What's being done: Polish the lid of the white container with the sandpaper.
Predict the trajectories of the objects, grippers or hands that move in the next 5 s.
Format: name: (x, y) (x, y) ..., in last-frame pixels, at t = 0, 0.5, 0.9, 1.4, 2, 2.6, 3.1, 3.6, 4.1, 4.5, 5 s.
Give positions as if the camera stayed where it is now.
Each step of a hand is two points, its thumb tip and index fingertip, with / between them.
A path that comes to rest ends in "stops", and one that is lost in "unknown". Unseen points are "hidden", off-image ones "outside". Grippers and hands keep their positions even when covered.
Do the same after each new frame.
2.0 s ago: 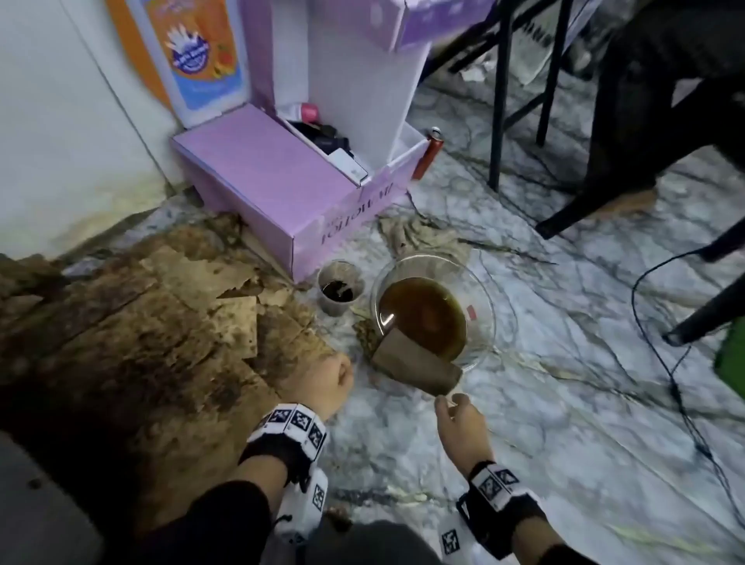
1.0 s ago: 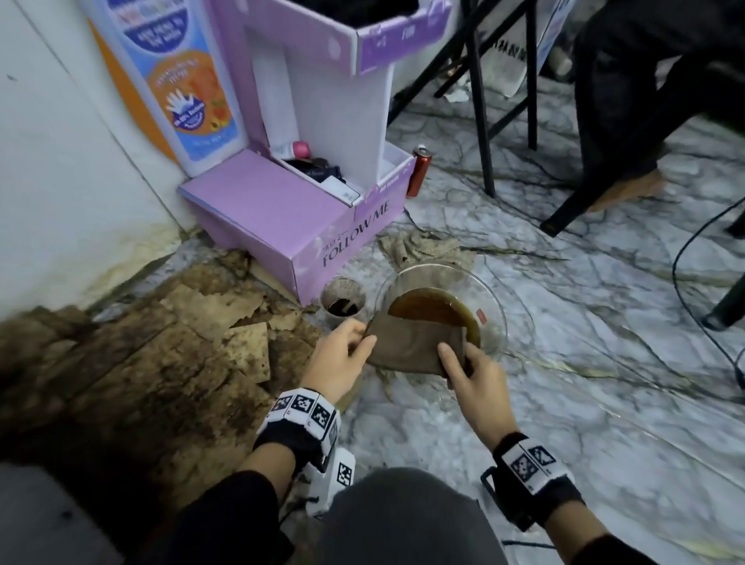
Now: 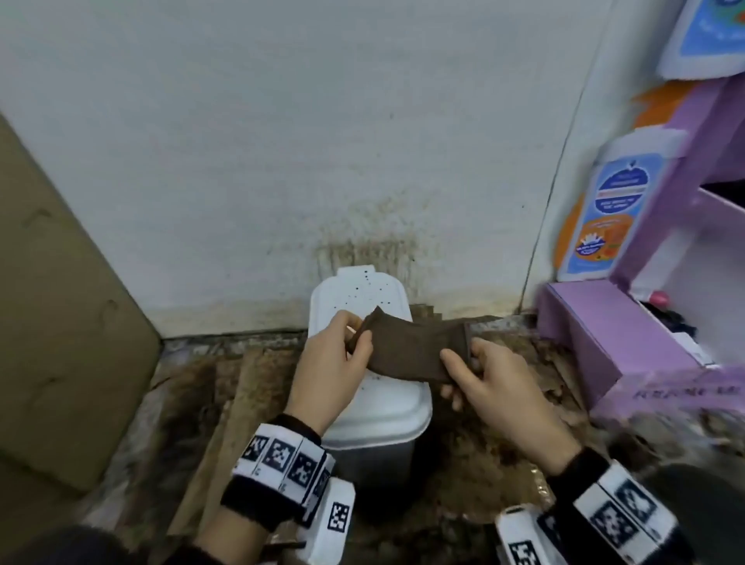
brown sandpaper sheet: (414, 348) (390, 367) (386, 355) (388, 340) (386, 328) (394, 382) (384, 310) (378, 288) (389, 356) (384, 305) (380, 297)
left hand: (368, 333)/(366, 338) (370, 324)/(375, 319) (342, 339)/(330, 314) (367, 430)/(311, 327) (366, 423)/(312, 327) stops
right hand: (445, 351)/(450, 373) (407, 367)/(445, 399) (377, 358)/(384, 317) (377, 338)/(386, 302) (376, 323)/(385, 290) (382, 392)/(392, 342) (374, 310)/(377, 280) (366, 283)/(366, 259) (378, 358)/(377, 317) (375, 300)/(370, 277) (374, 292)/(368, 267)

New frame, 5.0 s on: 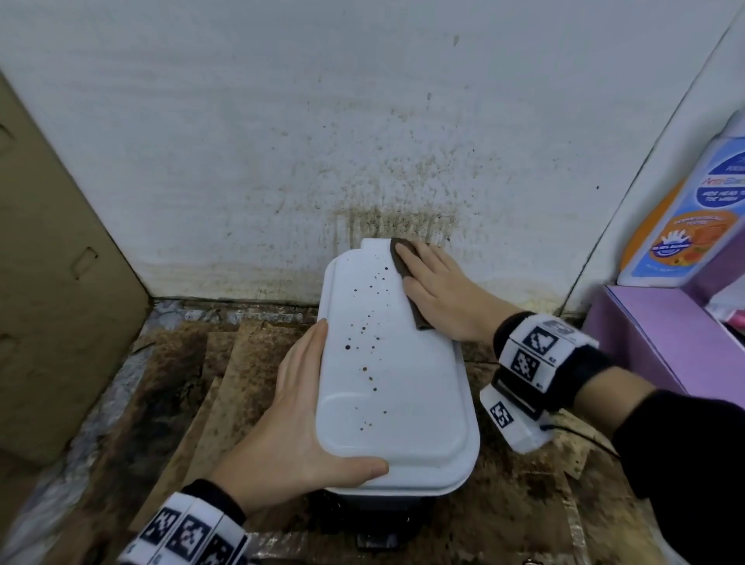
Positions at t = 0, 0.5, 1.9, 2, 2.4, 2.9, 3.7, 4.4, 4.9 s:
brown sandpaper sheet: (414, 283) (427, 396) (429, 372) (426, 330) (418, 278) (437, 419) (413, 273) (435, 419) (459, 390)
white lidded container (small pedal bin): (392, 375) (387, 378) (385, 379) (390, 378) (391, 379) (387, 381) (393, 375) (390, 382) (389, 391)
right hand: (408, 276)/(402, 242) (415, 400)/(413, 332) (414, 367)/(416, 311) (410, 323)/(412, 279) (403, 271)/(409, 240) (421, 427)/(427, 354) (395, 264)/(400, 234) (418, 428)/(424, 356) (457, 360)/(464, 323)

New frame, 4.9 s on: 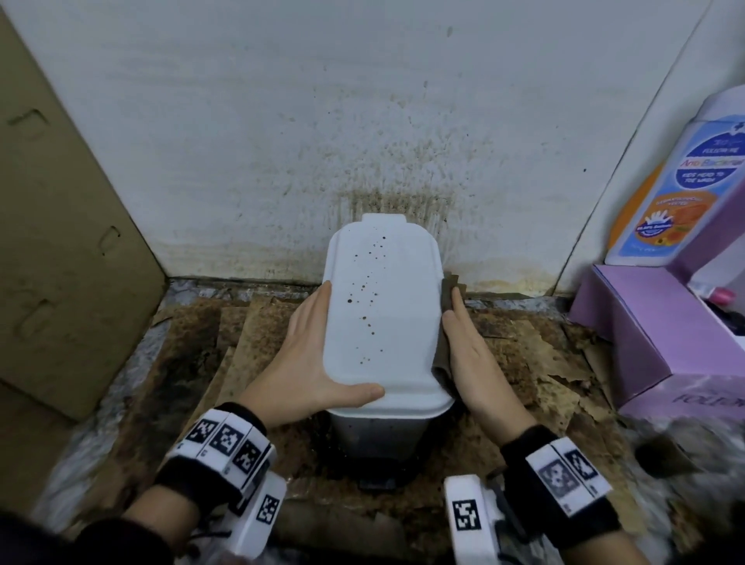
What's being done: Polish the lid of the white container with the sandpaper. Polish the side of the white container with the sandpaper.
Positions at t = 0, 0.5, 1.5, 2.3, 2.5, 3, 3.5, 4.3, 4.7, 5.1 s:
brown sandpaper sheet: (446, 335) (418, 351) (356, 362) (350, 365) (349, 370) (389, 395) (350, 375) (400, 404) (357, 351) (355, 312)
white lidded container (small pedal bin): (385, 332) (353, 332) (312, 326) (314, 326) (313, 324) (315, 327) (313, 327) (315, 325) (308, 323) (303, 318)
left hand: (381, 392)/(336, 275) (417, 362)/(410, 306) (335, 320)/(324, 284) (339, 320)/(325, 276) (338, 321)/(325, 276) (357, 322)/(335, 274) (344, 319)/(324, 276) (354, 323)/(333, 277) (343, 321)/(323, 275) (335, 321)/(318, 275)
right hand: (444, 308)/(452, 281) (416, 319)/(424, 287) (360, 351)/(366, 315) (359, 336)/(363, 303) (359, 344)/(362, 309) (397, 380)/(397, 357) (364, 341)/(362, 308) (403, 388)/(406, 375) (375, 314)/(367, 295) (357, 300)/(364, 272)

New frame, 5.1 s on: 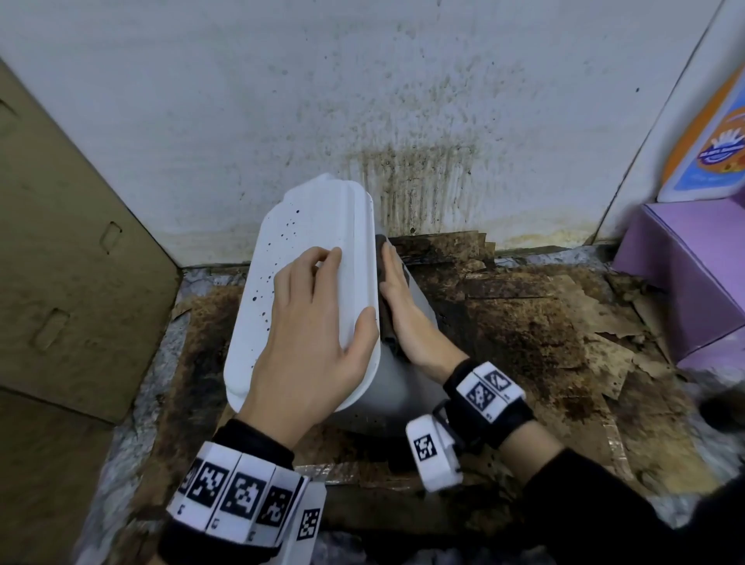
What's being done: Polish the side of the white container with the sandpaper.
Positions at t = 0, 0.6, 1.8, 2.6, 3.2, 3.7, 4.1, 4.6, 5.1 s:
brown sandpaper sheet: (383, 291) (431, 329) (426, 326) (431, 361) (393, 354) (435, 369) (392, 325) (382, 228) (387, 300)
left hand: (366, 308)/(338, 256) (380, 314)/(351, 257) (368, 311)/(341, 256) (365, 311)/(339, 257) (377, 309)/(347, 254) (374, 304)/(358, 251) (367, 300)/(361, 254) (362, 300)/(358, 251) (374, 295)/(370, 248)
right hand: (384, 277)/(388, 244) (432, 306)/(434, 303) (423, 307)/(429, 292) (432, 357)/(434, 331) (402, 352)/(401, 310) (436, 366)/(435, 341) (402, 305)/(396, 267) (363, 198)/(381, 170) (385, 299)/(389, 245)

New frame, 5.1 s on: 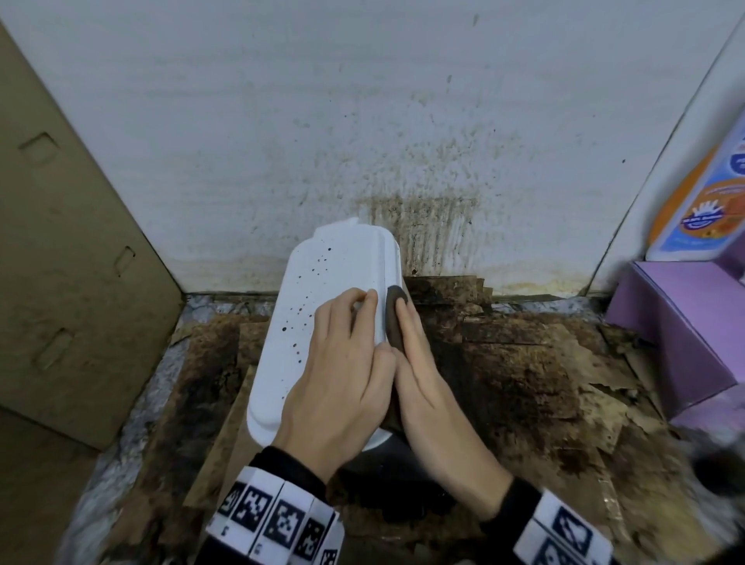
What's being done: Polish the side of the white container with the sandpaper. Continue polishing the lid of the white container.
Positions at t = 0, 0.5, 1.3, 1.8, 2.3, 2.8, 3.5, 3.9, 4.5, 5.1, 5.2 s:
brown sandpaper sheet: (393, 344) (456, 353) (467, 335) (421, 330) (410, 253) (424, 292) (411, 242) (434, 331) (430, 251) (453, 340) (452, 364)
white lidded container (small pedal bin): (342, 347) (385, 364) (416, 367) (416, 357) (416, 342) (421, 341) (423, 344) (420, 348) (425, 345) (422, 359) (421, 359)
left hand: (382, 339)/(380, 293) (413, 345)/(410, 295) (431, 451)/(360, 315) (421, 441)/(350, 310) (422, 441)/(347, 303) (427, 449)/(357, 308) (426, 442)/(359, 307) (429, 450)/(356, 314) (426, 442)/(355, 309) (424, 450)/(357, 315) (425, 451)/(356, 316)
right hand: (391, 343)/(398, 292) (454, 347)/(465, 307) (476, 339)/(468, 287) (374, 352)/(371, 295) (379, 268)/(369, 233) (403, 313)/(381, 267) (400, 238)/(388, 212) (415, 355)/(389, 304) (411, 258)/(398, 227) (439, 356)/(421, 307) (440, 401)/(417, 341)

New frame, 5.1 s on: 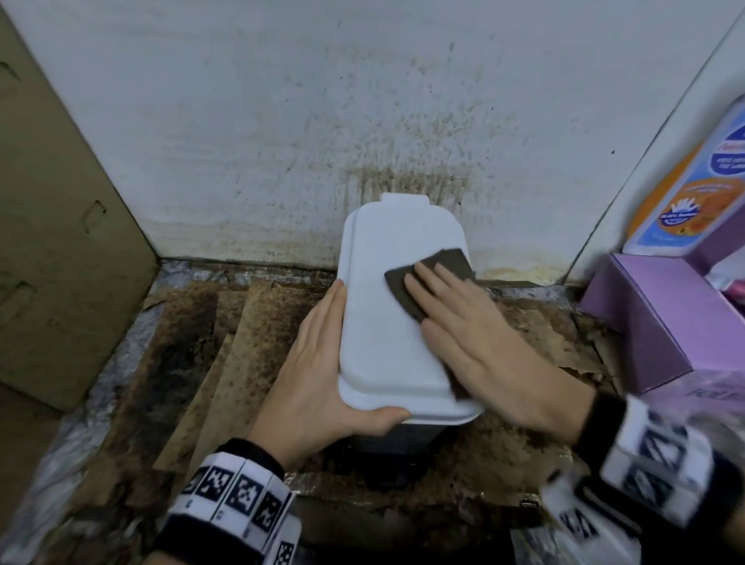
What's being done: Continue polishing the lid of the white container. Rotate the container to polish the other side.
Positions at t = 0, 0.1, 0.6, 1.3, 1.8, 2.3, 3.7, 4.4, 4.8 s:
brown sandpaper sheet: (440, 309) (438, 331) (429, 227) (438, 335) (440, 264) (464, 319) (467, 327) (496, 266) (523, 309)
left hand: (405, 414)/(344, 280) (405, 414)/(343, 281) (407, 408)/(344, 276) (405, 411)/(344, 281) (407, 413)/(346, 276) (394, 370)/(343, 279) (363, 306)/(336, 266) (357, 331)/(311, 309) (322, 273)/(276, 246)
right hand: (425, 323)/(410, 276) (424, 366)/(404, 308) (412, 230)/(402, 201) (420, 371)/(399, 313) (430, 260)/(428, 224) (459, 302)/(478, 264) (454, 303)/(502, 282) (466, 233)/(487, 213) (495, 282)/(555, 277)

